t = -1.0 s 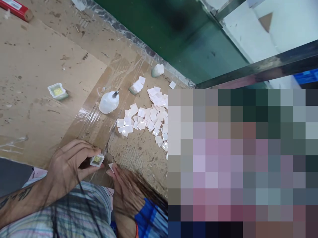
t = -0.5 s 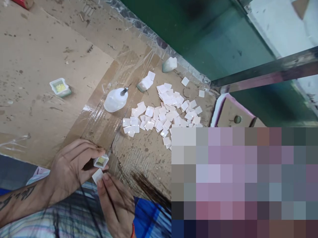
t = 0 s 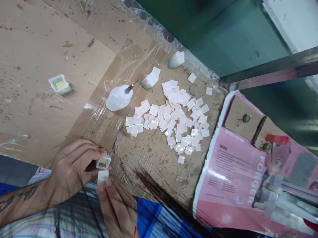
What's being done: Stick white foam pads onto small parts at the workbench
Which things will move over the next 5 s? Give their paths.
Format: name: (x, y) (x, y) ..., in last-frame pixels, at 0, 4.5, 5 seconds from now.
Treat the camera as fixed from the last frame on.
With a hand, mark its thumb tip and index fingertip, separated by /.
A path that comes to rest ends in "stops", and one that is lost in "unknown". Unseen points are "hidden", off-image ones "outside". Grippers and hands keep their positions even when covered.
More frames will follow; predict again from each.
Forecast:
white square foam pad: (103, 177) (105, 160) (105, 160)
right hand: (109, 196)/(99, 185) (108, 166)/(107, 171) (108, 167)/(107, 172)

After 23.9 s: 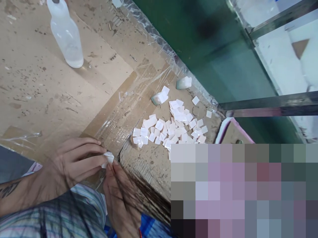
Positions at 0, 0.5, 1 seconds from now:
left hand: (100, 161)/(108, 160) (100, 163)/(107, 163) (81, 178)/(102, 170)
right hand: (108, 184)/(113, 167) (110, 175)/(111, 162) (113, 173)/(108, 161)

